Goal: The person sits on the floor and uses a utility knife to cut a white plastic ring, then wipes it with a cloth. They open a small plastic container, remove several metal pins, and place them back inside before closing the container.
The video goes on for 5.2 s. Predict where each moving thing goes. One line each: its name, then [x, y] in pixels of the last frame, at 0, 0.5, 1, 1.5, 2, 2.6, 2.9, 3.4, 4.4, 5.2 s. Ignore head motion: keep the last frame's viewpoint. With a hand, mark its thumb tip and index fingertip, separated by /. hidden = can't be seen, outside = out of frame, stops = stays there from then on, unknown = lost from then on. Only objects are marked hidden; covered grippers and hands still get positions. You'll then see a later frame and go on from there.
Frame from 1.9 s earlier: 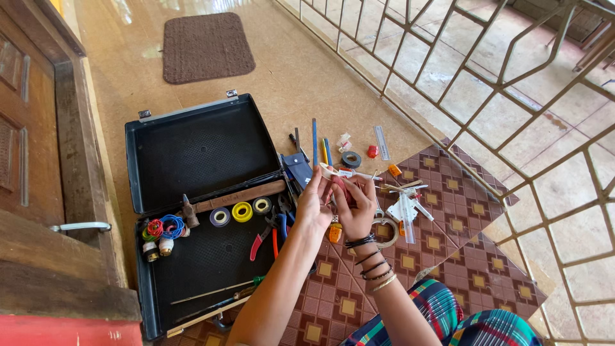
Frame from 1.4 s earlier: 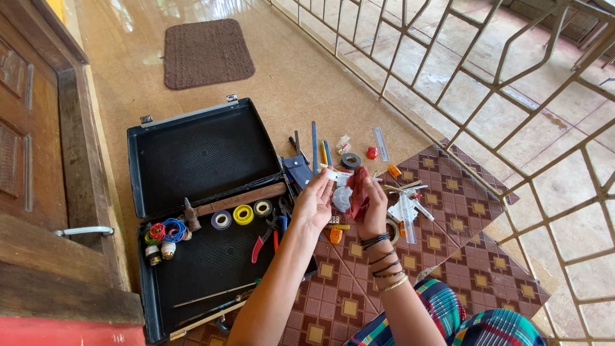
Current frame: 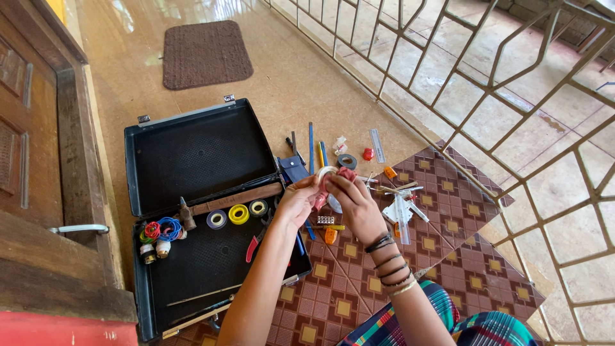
white plastic ring: [327, 177] [327, 180] [312, 195] [311, 195] [313, 195] [314, 198] [310, 194] [328, 178] [334, 177] [333, 173]
red cloth: [344, 177] [355, 178] [359, 202] [369, 210] [369, 210] [369, 210] [369, 210] hidden hidden hidden
yellow-handled screwdriver: [334, 228] [334, 228] [334, 228] [342, 235] [351, 243] [354, 252] [339, 231] [371, 182] [373, 194] [373, 195]
left hand: [317, 181]/[322, 177] [318, 182]/[322, 178] [310, 195]/[310, 191] [310, 197]/[308, 192] [311, 196]/[308, 191] [313, 199]/[311, 194] [306, 193]/[307, 192] [322, 180]/[324, 183] [325, 180]/[328, 178] [324, 173]/[330, 172]
right hand: [346, 201]/[329, 182] [353, 189]/[343, 174] [350, 201]/[355, 195] [322, 218]/[324, 214] [326, 224]/[334, 215] [348, 240]/[346, 232] [344, 235]/[348, 228] [378, 182]/[367, 179] [346, 182]/[349, 175] [343, 184]/[345, 175]

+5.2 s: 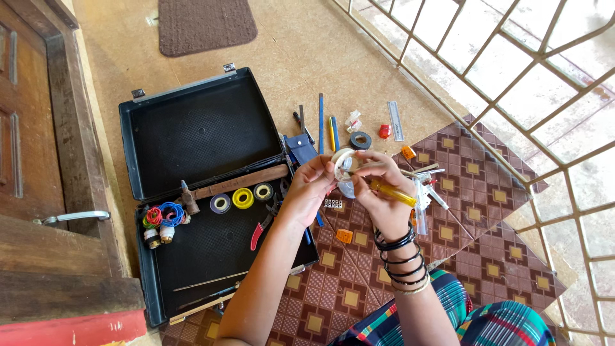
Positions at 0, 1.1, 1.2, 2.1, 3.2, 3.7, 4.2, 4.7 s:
yellow-handled screwdriver: [389, 191] [398, 188] [391, 187] [396, 196] [406, 197] [401, 190] [385, 197] [392, 191]
right hand: [355, 181]/[358, 172] [363, 175]/[367, 167] [359, 179]/[360, 170] [357, 187]/[361, 177] [373, 176]/[381, 170] [369, 170]/[375, 160] [357, 175]/[360, 167] [361, 173]/[366, 163]

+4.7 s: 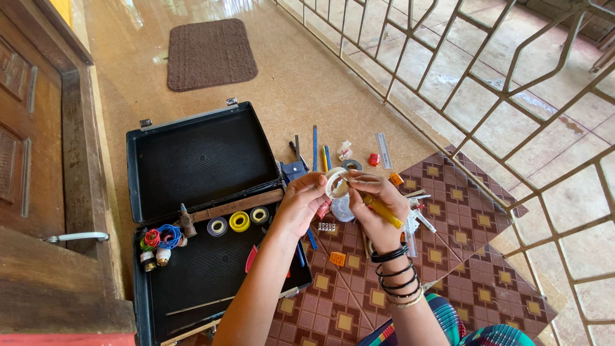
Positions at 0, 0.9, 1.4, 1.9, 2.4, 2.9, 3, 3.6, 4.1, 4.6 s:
yellow-handled screwdriver: [379, 209] [392, 203] [376, 207] [371, 207] [368, 208] [395, 198] [389, 198] [374, 198] [367, 201] [365, 207]
right hand: [350, 192]/[355, 183] [362, 188]/[365, 183] [352, 192]/[356, 184] [347, 190]/[353, 181] [344, 192]/[347, 182] [362, 184]/[367, 174] [357, 187]/[360, 177] [343, 188]/[348, 180] [338, 196]/[339, 185] [339, 204]/[337, 191]

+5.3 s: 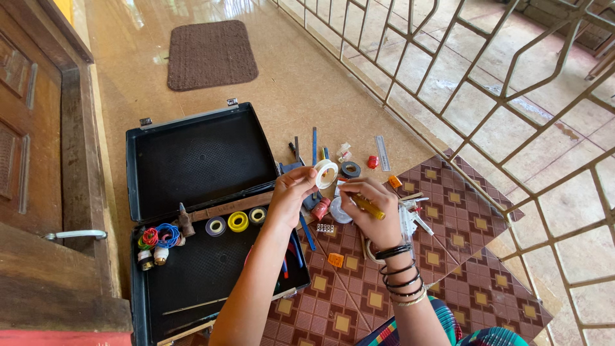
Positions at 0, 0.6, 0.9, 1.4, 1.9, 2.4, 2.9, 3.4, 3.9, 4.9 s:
white plastic ring: [327, 175] [325, 175] [324, 175] [326, 178] [325, 179] [327, 182] [311, 183] [325, 194] [327, 191] [332, 182]
red cloth: [372, 213] [372, 213] [372, 213] [372, 213] [372, 213] [372, 213] [372, 213] [369, 185] [395, 71] [344, 171]
yellow-handled screwdriver: [365, 205] [363, 205] [358, 207] [367, 203] [357, 211] [360, 207] [357, 193] [342, 226] stops
left hand: [316, 174]/[319, 172] [319, 176]/[321, 171] [318, 175]/[320, 170] [316, 176]/[319, 175] [316, 174]/[320, 175] [319, 175]/[324, 178] [312, 186]/[313, 184] [318, 192]/[324, 196] [332, 190]/[337, 188] [325, 180]/[331, 175]
right hand: [342, 198]/[342, 186] [341, 195]/[339, 186] [337, 200]/[336, 189] [345, 188]/[347, 179] [342, 194]/[339, 183] [343, 191]/[340, 180] [346, 204]/[352, 207] [358, 213]/[371, 203] [342, 179]/[341, 163] [345, 178]/[344, 165]

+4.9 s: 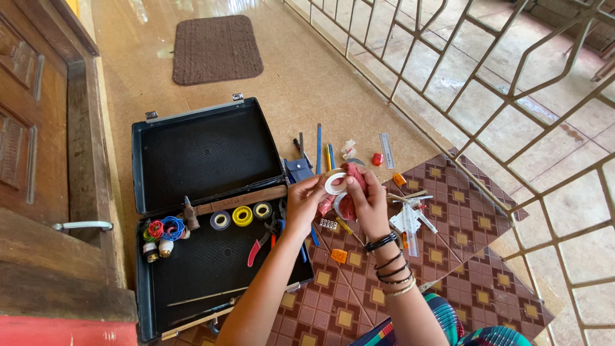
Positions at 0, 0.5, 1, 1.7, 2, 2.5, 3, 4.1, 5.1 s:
white plastic ring: [335, 183] [340, 168] [344, 173] [333, 179] [326, 176] [331, 173] [335, 182] [292, 222] [264, 206]
red cloth: [353, 187] [353, 192] [357, 195] [366, 182] [350, 176] [338, 177] [354, 173] [307, 227] [316, 214]
left hand: [328, 180]/[334, 176] [334, 167]/[342, 158] [344, 168]/[347, 157] [321, 167]/[340, 157] [312, 166]/[331, 158] [325, 171]/[338, 162] [329, 177]/[344, 168] [288, 210]/[295, 209] [260, 198]/[253, 194]
right hand: [348, 179]/[348, 166] [350, 184]/[361, 167] [351, 189]/[363, 172] [358, 181]/[362, 165] [339, 196]/[332, 179] [334, 191]/[332, 176] [351, 197]/[337, 181] [295, 234]/[299, 212] [301, 215]/[304, 205]

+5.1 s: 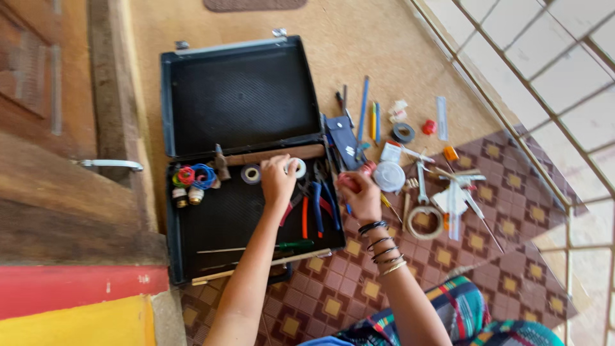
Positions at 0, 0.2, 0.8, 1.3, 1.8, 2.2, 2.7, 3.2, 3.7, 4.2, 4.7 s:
red cloth: [350, 183] [390, 182] [413, 190] [412, 163] [376, 170] [383, 186] [380, 217] stops
small round clear plastic container: [388, 176] [388, 176] [392, 183] [410, 175] [393, 172] [374, 198] [376, 201] [389, 194] [406, 189] [406, 186] [411, 188]
left hand: [295, 161]/[288, 156] [325, 164]/[322, 159] [390, 202]/[384, 163] [400, 198]/[405, 156] [391, 192]/[387, 146] [374, 213]/[366, 174] [373, 216]/[371, 178] [380, 211]/[389, 173] [391, 205]/[408, 167] [389, 198]/[411, 172] [402, 176]/[405, 169]
right hand: [340, 186]/[344, 175] [381, 178]/[387, 175] [441, 183]/[434, 181] [420, 185]/[422, 172] [395, 199]/[388, 186] [397, 195]/[398, 185] [383, 198]/[387, 190] [395, 198]/[395, 197] [407, 191]/[412, 193] [403, 182]/[407, 190] [407, 184]/[413, 176]

